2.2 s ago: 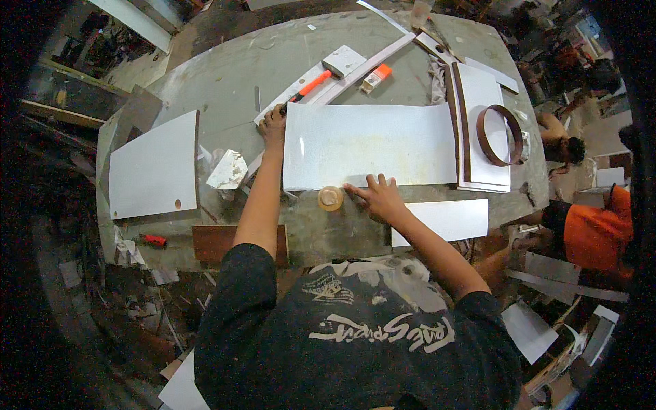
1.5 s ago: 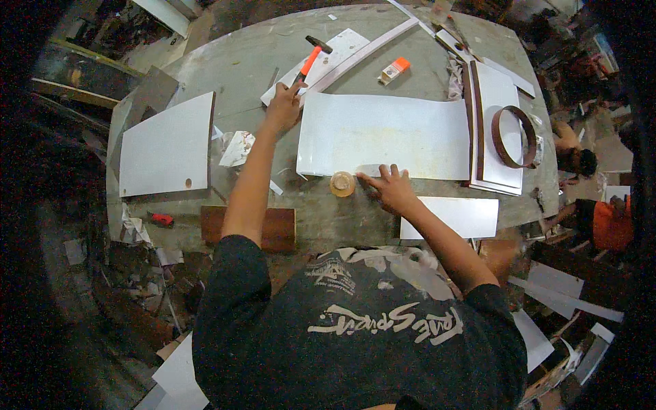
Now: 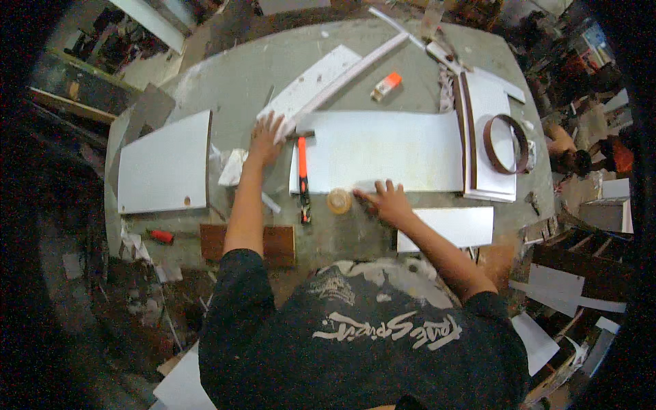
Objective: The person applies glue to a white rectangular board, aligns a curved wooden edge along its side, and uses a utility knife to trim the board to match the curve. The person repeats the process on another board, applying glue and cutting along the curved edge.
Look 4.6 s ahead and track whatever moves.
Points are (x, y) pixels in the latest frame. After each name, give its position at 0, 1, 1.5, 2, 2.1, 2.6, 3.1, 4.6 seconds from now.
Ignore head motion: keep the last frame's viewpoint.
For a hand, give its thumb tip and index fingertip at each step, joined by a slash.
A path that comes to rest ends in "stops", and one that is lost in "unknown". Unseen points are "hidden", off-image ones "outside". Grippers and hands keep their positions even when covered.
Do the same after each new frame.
long narrow pale wooden strip: (322, 95) (307, 126) stops
left hand: (282, 142)/(281, 116) (302, 156)/(306, 135) (291, 154)/(286, 137) (395, 152)/(396, 117) (409, 159)/(407, 123) (436, 198)/(439, 169) (435, 241)/(445, 229) (389, 243)/(385, 234)
right hand: (373, 207)/(355, 190) (369, 213)/(364, 191) (422, 206)/(416, 188) (441, 219)/(429, 234) (437, 222)/(425, 239) (404, 257)/(403, 255) (433, 243)/(425, 265) (370, 266)/(372, 235)

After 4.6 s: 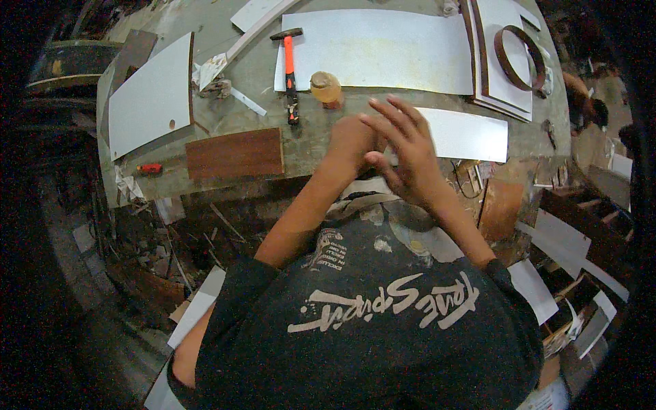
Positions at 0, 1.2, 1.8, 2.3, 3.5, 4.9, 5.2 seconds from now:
left hand: (391, 137)/(385, 127) (359, 154)/(353, 130) (329, 122)/(354, 127) (318, 188)/(341, 103) (447, 178)/(461, 110) (393, 158)/(396, 100) (360, 154)/(361, 102)
right hand: (366, 155)/(366, 113) (378, 118)/(374, 119) (370, 116)/(378, 106) (406, 122)/(415, 37) (516, 142)/(519, 94) (392, 173)/(435, 143) (355, 169)/(387, 127)

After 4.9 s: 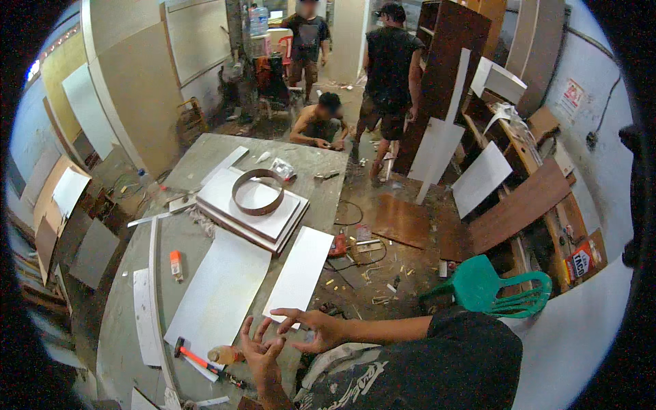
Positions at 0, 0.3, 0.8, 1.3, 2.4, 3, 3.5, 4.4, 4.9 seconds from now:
left hand: (281, 340)/(247, 318) (272, 359)/(242, 339) (261, 365)/(230, 346) (258, 364)/(226, 346) (252, 363)/(224, 351) (247, 362)/(223, 354) (253, 363)/(232, 354) (258, 369)/(237, 360) (256, 368)/(234, 357)
right hand: (292, 345)/(273, 312) (280, 367)/(252, 338) (267, 372)/(239, 349) (261, 369)/(232, 351) (256, 367)/(227, 356) (257, 369)/(230, 355) (244, 343)/(222, 307) (240, 295)/(262, 240) (239, 271)/(269, 212)

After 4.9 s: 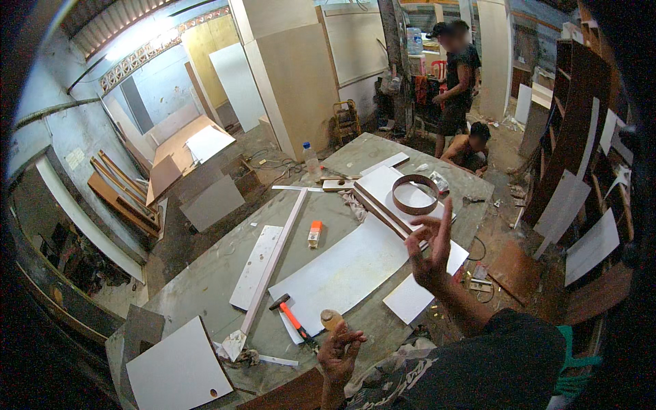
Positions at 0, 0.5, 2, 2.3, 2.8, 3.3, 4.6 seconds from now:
left hand: (358, 342)/(344, 324) (359, 345)/(344, 326) (356, 347)/(349, 334) (357, 345)/(350, 332) (359, 343)/(357, 331) (332, 351)/(333, 344) (361, 352)/(357, 341)
right hand: (408, 239)/(447, 199) (525, 162)/(571, 163) (602, 215)/(617, 252) (572, 151)/(602, 164) (403, 120)/(478, 87) (287, 127)/(374, 71) (317, 361)/(293, 361)

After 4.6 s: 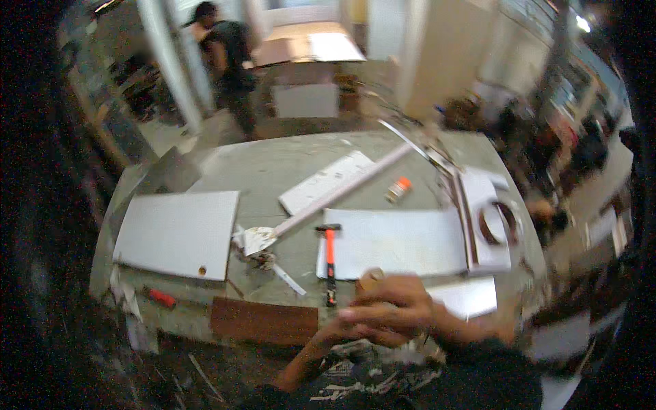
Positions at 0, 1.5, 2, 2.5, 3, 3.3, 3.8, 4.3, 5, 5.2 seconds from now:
left hand: (373, 325)/(377, 312) (384, 283)/(378, 249) (413, 328)/(415, 283) (409, 334)/(409, 276) (404, 322)/(405, 265) (416, 334)/(420, 283) (406, 298)/(392, 247) (415, 323)/(413, 265) (432, 340)/(430, 264) (438, 332)/(440, 266)
right hand: (361, 320)/(346, 310) (383, 337)/(405, 285) (447, 348)/(462, 265) (457, 358)/(472, 271) (435, 367)/(470, 282) (439, 365)/(473, 282) (398, 368)/(437, 274) (451, 362)/(467, 262) (467, 372)/(491, 279) (449, 378)/(494, 293)

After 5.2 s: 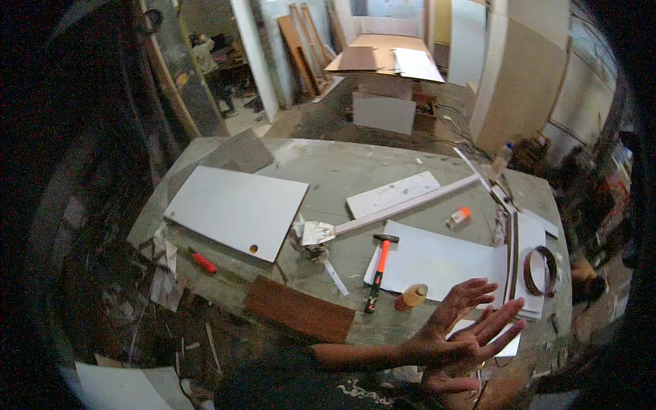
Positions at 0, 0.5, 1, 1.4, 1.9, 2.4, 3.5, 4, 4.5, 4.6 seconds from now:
left hand: (470, 346)/(481, 285) (468, 346)/(481, 289) (417, 370)/(460, 299) (368, 362)/(462, 280) (329, 335)/(398, 243) (413, 376)/(469, 338) (443, 337)/(451, 336) (438, 336)/(439, 321) (430, 347)/(438, 329) (424, 342)/(432, 327)
right hand: (474, 390)/(526, 314) (495, 371)/(528, 304) (486, 325)/(509, 282) (437, 337)/(480, 275) (420, 349)/(445, 266) (407, 355)/(425, 281) (445, 331)/(504, 279) (442, 335)/(506, 283) (428, 335)/(467, 283) (428, 333)/(463, 285)

